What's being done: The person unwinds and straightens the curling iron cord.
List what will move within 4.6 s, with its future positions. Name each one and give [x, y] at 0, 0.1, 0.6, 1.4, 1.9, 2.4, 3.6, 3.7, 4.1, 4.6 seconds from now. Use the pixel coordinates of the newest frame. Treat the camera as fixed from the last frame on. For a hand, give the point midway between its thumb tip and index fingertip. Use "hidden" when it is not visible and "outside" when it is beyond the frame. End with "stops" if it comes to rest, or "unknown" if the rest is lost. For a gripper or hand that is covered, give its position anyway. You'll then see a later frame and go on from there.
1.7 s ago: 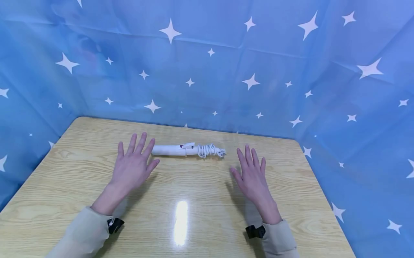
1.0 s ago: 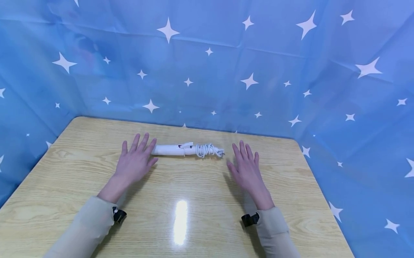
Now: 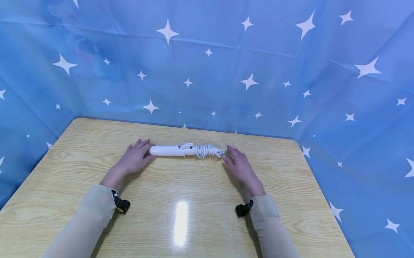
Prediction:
left hand: [159, 151] [159, 151] [160, 149] [157, 148] [157, 146] [156, 142] [161, 143] stops

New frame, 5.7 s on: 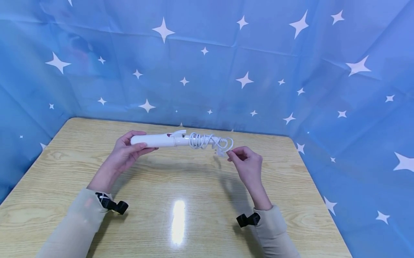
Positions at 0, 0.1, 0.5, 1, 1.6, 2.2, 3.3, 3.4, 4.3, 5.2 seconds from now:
white curling iron with cord: [177, 140] [178, 141] [177, 141] [176, 143] [171, 138] [169, 140] [172, 146] [172, 146] [169, 146] [168, 148]
left hand: [152, 140] [152, 140] [151, 141] [150, 142] [144, 138] [141, 139] [143, 141] stops
right hand: [234, 151] [233, 151] [235, 151] [231, 156] [235, 162] [248, 163] [223, 147] [223, 148] [227, 154] [243, 151]

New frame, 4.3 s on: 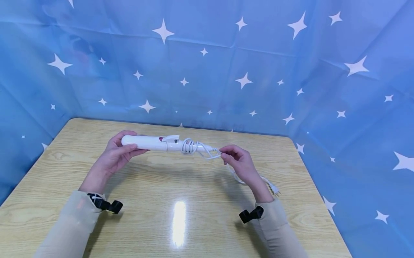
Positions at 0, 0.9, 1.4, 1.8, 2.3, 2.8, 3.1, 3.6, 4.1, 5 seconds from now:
white curling iron with cord: [169, 145] [168, 148] [162, 144] [163, 144] [163, 144] [165, 146] [166, 149] [164, 148] [160, 146] [154, 139]
left hand: [141, 141] [141, 143] [134, 141] [135, 142] [135, 142] [136, 143] [137, 144] [135, 144] [131, 143] [126, 139]
right hand: [226, 154] [243, 151] [250, 150] [248, 151] [238, 150] [228, 143] [219, 142] [219, 150] [228, 160] [252, 151]

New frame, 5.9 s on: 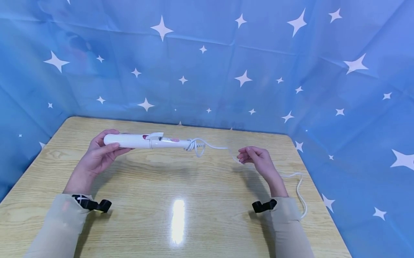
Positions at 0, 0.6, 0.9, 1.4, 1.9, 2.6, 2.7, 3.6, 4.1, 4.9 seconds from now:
white curling iron with cord: [153, 143] [156, 145] [156, 145] [157, 145] [151, 141] [146, 138] stops
left hand: [124, 140] [127, 141] [127, 141] [127, 142] [121, 140] [116, 137] stops
right hand: [248, 150] [232, 141] [218, 142] [214, 149] [225, 144] [235, 143] [235, 144] [237, 149] [233, 151] [211, 144]

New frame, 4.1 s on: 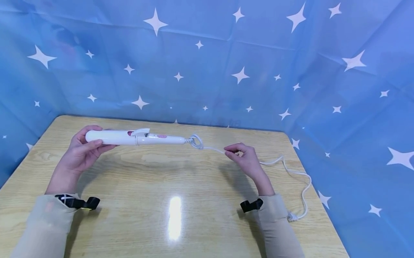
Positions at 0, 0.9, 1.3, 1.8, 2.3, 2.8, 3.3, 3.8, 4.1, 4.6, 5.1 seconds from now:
white curling iron with cord: [139, 138] [139, 141] [140, 142] [138, 144] [130, 141] [118, 138] [121, 140] [124, 141] [127, 143] [129, 148] [122, 144]
left hand: [106, 136] [106, 137] [107, 139] [106, 140] [95, 139] [83, 138] [85, 138] [88, 138] [92, 140] [95, 144] [87, 142]
right hand: [230, 150] [208, 143] [209, 149] [219, 151] [230, 149] [236, 151] [229, 154] [213, 150] [203, 144] [194, 150] [203, 149]

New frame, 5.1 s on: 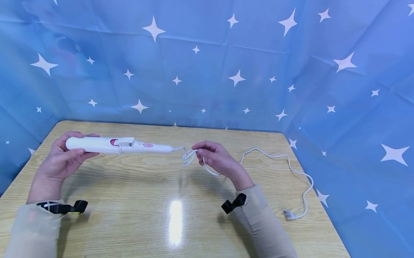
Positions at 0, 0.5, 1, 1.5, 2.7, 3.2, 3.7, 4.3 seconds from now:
white curling iron with cord: [123, 146] [115, 144] [101, 138] [93, 138] [85, 151] [86, 151] [91, 148] [95, 145]
left hand: [89, 144] [80, 144] [63, 141] [54, 142] [49, 145] [52, 143] [54, 142] [57, 139]
right hand: [201, 150] [213, 149] [226, 147] [216, 148] [204, 163] [205, 164] stops

